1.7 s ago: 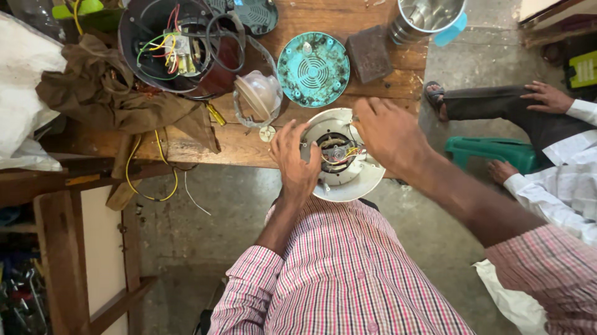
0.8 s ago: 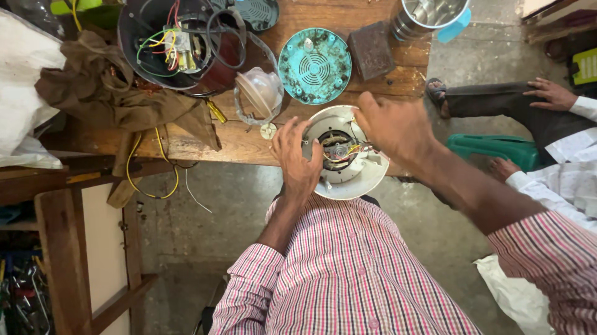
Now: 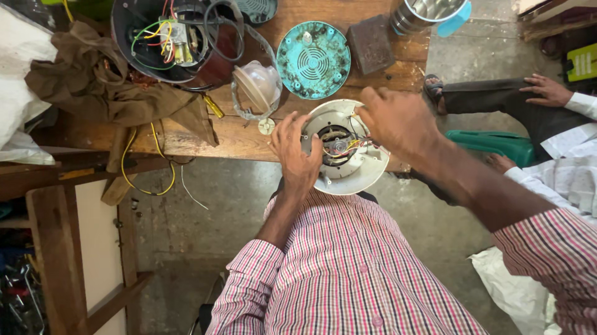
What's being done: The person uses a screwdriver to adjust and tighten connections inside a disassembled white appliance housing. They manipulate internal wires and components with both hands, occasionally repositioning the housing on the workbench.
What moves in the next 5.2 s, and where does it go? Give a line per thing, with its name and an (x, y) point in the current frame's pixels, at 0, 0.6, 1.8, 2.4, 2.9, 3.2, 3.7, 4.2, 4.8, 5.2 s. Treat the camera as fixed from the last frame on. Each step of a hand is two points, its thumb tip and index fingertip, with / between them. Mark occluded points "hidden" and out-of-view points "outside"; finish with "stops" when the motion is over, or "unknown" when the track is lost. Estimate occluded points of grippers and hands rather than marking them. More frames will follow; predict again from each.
white round appliance housing: (343, 147) (344, 148) (352, 151) (351, 153) (350, 153) (350, 155) (344, 147) (344, 146) (323, 140) (324, 141)
yellow screwdriver with green handle: hidden hidden (356, 110) (352, 108) (372, 115) (384, 119) (409, 127) (455, 182) (457, 185) (450, 176)
left hand: (316, 138)/(307, 116) (317, 139)/(308, 117) (322, 141)/(314, 120) (321, 143)/(313, 122) (321, 146)/(313, 125) (321, 151)/(313, 131) (474, 332)/(527, 327) (353, 152)/(356, 133) (325, 159)/(315, 136) (325, 157)/(315, 135)
right hand: (356, 113)/(370, 103) (354, 111)/(363, 100) (376, 117)/(397, 122) (374, 128)/(378, 119) (373, 130)/(376, 123) (368, 127)/(372, 121) (433, 142)/(445, 131) (455, 196)/(449, 193) (449, 196)/(446, 191) (440, 185)/(435, 179)

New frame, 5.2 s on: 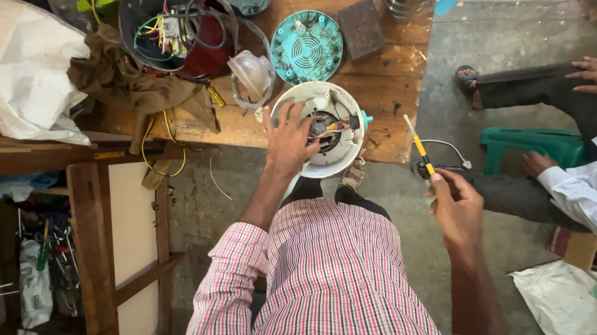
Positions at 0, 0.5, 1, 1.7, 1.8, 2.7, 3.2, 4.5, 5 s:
white round appliance housing: (317, 129) (320, 134) (328, 152) (320, 133) (321, 133) (319, 132) (320, 132) stops
yellow screwdriver with green handle: (425, 160) (417, 138) (385, 119) (334, 79) stops
left hand: (317, 145)/(307, 123) (265, 140)/(254, 125) (310, 162)/(306, 126) (304, 157)/(301, 135) (326, 155)/(323, 134) (288, 121)/(289, 117) (321, 124)/(326, 106) (280, 121)/(275, 113) (305, 120)/(306, 112)
right hand: (435, 177)/(433, 171) (391, 154)/(393, 163) (365, 140)/(363, 134) (381, 106)/(387, 92) (406, 105)/(413, 92) (331, 122)/(336, 112) (327, 135)/(330, 125) (340, 120)/(341, 111) (340, 107)/(350, 99)

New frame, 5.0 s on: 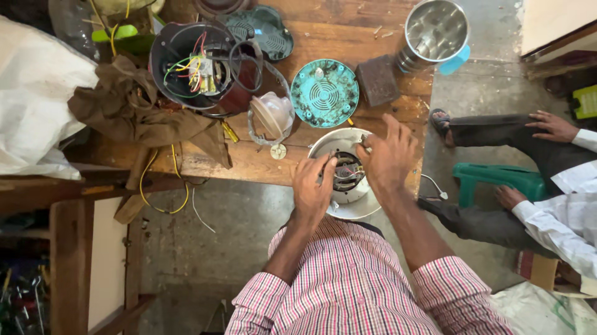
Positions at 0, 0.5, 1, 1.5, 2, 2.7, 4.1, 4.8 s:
left hand: (333, 162)/(331, 154) (330, 160)/(329, 147) (337, 163)/(339, 156) (343, 164)/(345, 158) (342, 165)/(343, 159) (339, 170)/(343, 163) (333, 168)/(331, 159) (335, 169)/(335, 160)
right hand: (358, 149)/(368, 143) (362, 147)/(366, 137) (360, 158)/(364, 141) (354, 168)/(353, 158) (350, 169)/(352, 159) (347, 169)/(347, 163) (358, 150)/(369, 146) (364, 138)/(366, 134)

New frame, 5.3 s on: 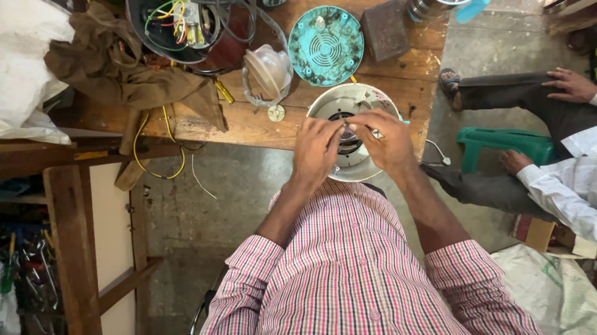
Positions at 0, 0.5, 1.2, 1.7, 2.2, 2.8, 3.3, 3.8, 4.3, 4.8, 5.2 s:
left hand: (342, 131)/(343, 121) (339, 132)/(343, 120) (342, 131)/(342, 122) (340, 132)/(342, 122) (340, 132)/(342, 122) (341, 132)/(341, 121) (349, 136)/(346, 122) (344, 133)/(342, 128) (305, 159)/(296, 149) (210, 104)/(198, 90) (195, 76)/(190, 85)
right hand: (354, 129)/(352, 119) (354, 129)/(356, 119) (352, 130)/(354, 121) (354, 130)/(355, 121) (351, 131)/(352, 122) (351, 131)/(353, 120) (353, 126)/(357, 119) (349, 131)/(351, 121) (344, 136)/(348, 129) (358, 128)/(363, 121) (425, 180)/(432, 172)

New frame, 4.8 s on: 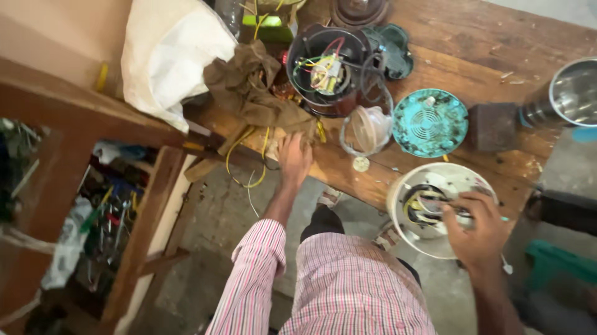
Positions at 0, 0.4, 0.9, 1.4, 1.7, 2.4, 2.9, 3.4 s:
white round appliance housing: (442, 209) (450, 218) stops
yellow and blue utility knife: hidden hidden hidden (296, 110) (289, 113) (274, 142) (306, 180) (367, 234)
left hand: (310, 141)/(306, 127) (302, 114)/(293, 119) (312, 104)/(302, 87) (297, 115)/(292, 115) (284, 112)/(283, 111) (264, 157)/(263, 161) (270, 180)/(289, 181) (305, 151)/(296, 127)
right hand: (448, 209)/(457, 204) (506, 287)/(517, 282) (469, 303)/(479, 304) (465, 297)/(474, 301) (449, 282)/(459, 285) (378, 225)/(377, 220) (294, 168)/(300, 168) (394, 220)/(394, 214)

